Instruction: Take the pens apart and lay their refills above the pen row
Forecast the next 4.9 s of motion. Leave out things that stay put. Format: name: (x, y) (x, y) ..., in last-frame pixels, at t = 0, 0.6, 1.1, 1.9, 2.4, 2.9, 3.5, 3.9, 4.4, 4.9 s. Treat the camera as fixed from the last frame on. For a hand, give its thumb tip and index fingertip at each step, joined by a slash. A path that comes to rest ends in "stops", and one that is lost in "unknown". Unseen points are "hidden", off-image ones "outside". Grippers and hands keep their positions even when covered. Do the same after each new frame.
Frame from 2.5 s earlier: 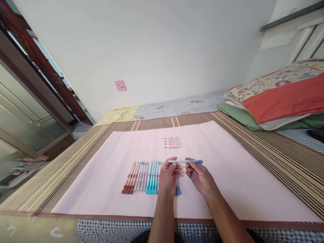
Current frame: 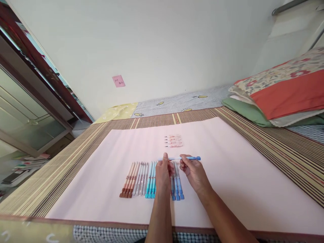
blue pen upper barrel with dark blue clicker: (193, 159) (193, 159) (194, 159) (198, 158) stops
white pen refill with dark tip: (176, 159) (178, 159) (179, 159) (180, 158) (179, 158) (175, 156) (177, 157) (176, 159) (184, 157) (185, 159)
left hand: (168, 153)/(171, 160) (171, 154)/(172, 156) (173, 154)/(175, 156) (166, 153)/(174, 154) (166, 153)/(173, 155) (161, 156)/(168, 155) (163, 155)/(171, 155) (166, 155)/(173, 156) (176, 153)/(182, 157) (175, 154)/(176, 160)
right hand: (182, 156)/(180, 156) (182, 156)/(181, 157) (183, 156)/(183, 157) (186, 154)/(186, 156) (186, 154)/(185, 155) (190, 153)/(189, 153) (190, 154)/(187, 153) (178, 162)/(175, 162) (182, 157)/(180, 161) (183, 156)/(183, 157)

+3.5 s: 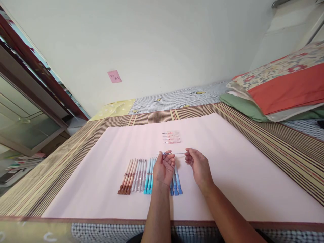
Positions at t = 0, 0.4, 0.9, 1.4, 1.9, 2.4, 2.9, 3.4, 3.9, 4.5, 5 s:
pale blue pen front barrel: hidden hidden (165, 150) (164, 152) (170, 154) (179, 154) (169, 151) (161, 152) stops
white pen refill with dark tip: (175, 153) (174, 155) (182, 153) (183, 154) (188, 151) (185, 152) (186, 152) (179, 158) stops
left hand: (161, 152)/(169, 151) (164, 152)/(171, 152) (174, 149)/(180, 153) (173, 150)/(174, 156) (179, 155)/(176, 159) (184, 160)/(182, 163) (175, 152)/(174, 155) (165, 151)/(165, 152) (167, 150)/(165, 152) (166, 150)/(165, 152) (169, 150)/(168, 150)
right hand: (188, 150)/(185, 149) (176, 158)/(173, 158) (180, 153)/(179, 157) (181, 152)/(181, 153) (186, 149)/(186, 150) (184, 149)/(182, 151) (184, 149)/(181, 151) (177, 158)/(174, 157) stops

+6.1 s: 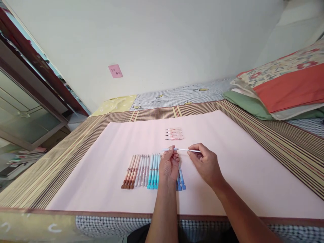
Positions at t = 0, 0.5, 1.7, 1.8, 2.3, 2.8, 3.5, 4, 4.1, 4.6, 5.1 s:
pale blue pen front barrel: (169, 150) (172, 150) (173, 150) (175, 150) (178, 151) (179, 151) (179, 150) (179, 151) (180, 150) (187, 145) (191, 128)
white pen refill with dark tip: (188, 150) (191, 149) (190, 145) (186, 147) (185, 149) (184, 151) (183, 151) (184, 152) (185, 152) (184, 151) (179, 149)
left hand: (174, 146)/(174, 147) (174, 144)/(176, 150) (179, 147)/(179, 147) (180, 147)/(180, 148) (185, 149)/(185, 150) (185, 149)/(184, 153) (185, 149)/(186, 152) (185, 148)/(185, 152) (186, 149)/(186, 152) (183, 148)/(181, 151) (178, 147)/(176, 149)
right hand: (189, 150)/(188, 151) (192, 147)/(194, 149) (193, 145)/(193, 144) (190, 147)/(189, 147) (190, 150)/(186, 150) (187, 152)/(183, 151) (188, 150)/(185, 151) (188, 151)/(184, 150) (189, 151)/(185, 149) (196, 146)/(194, 144) (197, 127)/(195, 126)

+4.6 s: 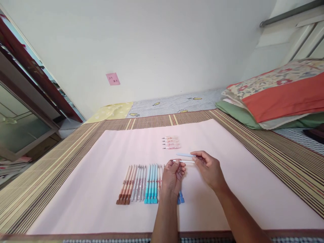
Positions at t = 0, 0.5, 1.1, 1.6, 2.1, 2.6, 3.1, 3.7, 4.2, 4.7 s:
pale blue pen front barrel: (185, 155) (188, 137) stops
white pen refill with dark tip: (183, 161) (177, 158) (179, 156) (181, 157) (181, 157) (180, 156) (186, 148) (187, 137) stops
right hand: (194, 156)/(191, 155) (194, 136)/(192, 134) (195, 136)/(192, 136) (195, 136)/(191, 135) (194, 136)/(191, 136) (187, 151)/(185, 154) (193, 147)/(191, 150) (193, 137)/(192, 139) (200, 137)/(198, 137) (196, 137)/(197, 138)

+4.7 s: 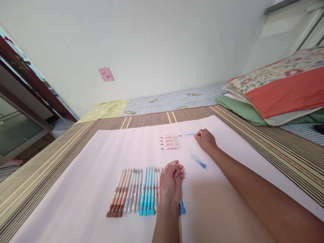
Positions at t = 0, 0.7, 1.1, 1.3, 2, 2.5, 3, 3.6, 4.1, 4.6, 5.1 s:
blue pen upper barrel with dark blue clicker: (198, 161) (198, 161) (198, 161) (199, 161) (190, 170) (183, 169) (183, 167) (183, 166) (181, 167) (178, 166) (179, 164)
left hand: (177, 161)/(177, 162) (177, 161)/(178, 162) (176, 162)/(177, 162) (177, 162)/(177, 162) (188, 164)/(187, 165) (186, 164)/(186, 165) (185, 163)/(186, 162) (185, 164)/(187, 163) (185, 162)/(185, 162) (177, 159)/(177, 156) (178, 160)/(176, 157)
right hand: (196, 135)/(197, 137) (195, 135)/(197, 137) (198, 139)/(198, 141) (197, 157)/(199, 158) (189, 168)/(193, 168) (188, 165)/(187, 164) (191, 154)/(190, 156) (184, 156)/(184, 156) (185, 159)/(182, 160) (182, 170)/(178, 163) (183, 169)/(181, 168)

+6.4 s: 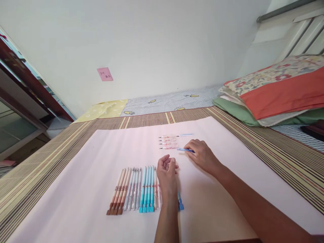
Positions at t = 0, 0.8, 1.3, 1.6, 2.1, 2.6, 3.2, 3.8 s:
blue pen upper barrel with dark blue clicker: (186, 150) (186, 136) stops
left hand: (175, 157)/(170, 156) (176, 159)/(175, 160) (177, 159)/(176, 160) stops
right hand: (186, 151)/(185, 152) (188, 136)/(187, 137) (192, 136)/(189, 134) (196, 137)/(194, 135) (194, 136)/(193, 135) (192, 136)/(192, 135) stops

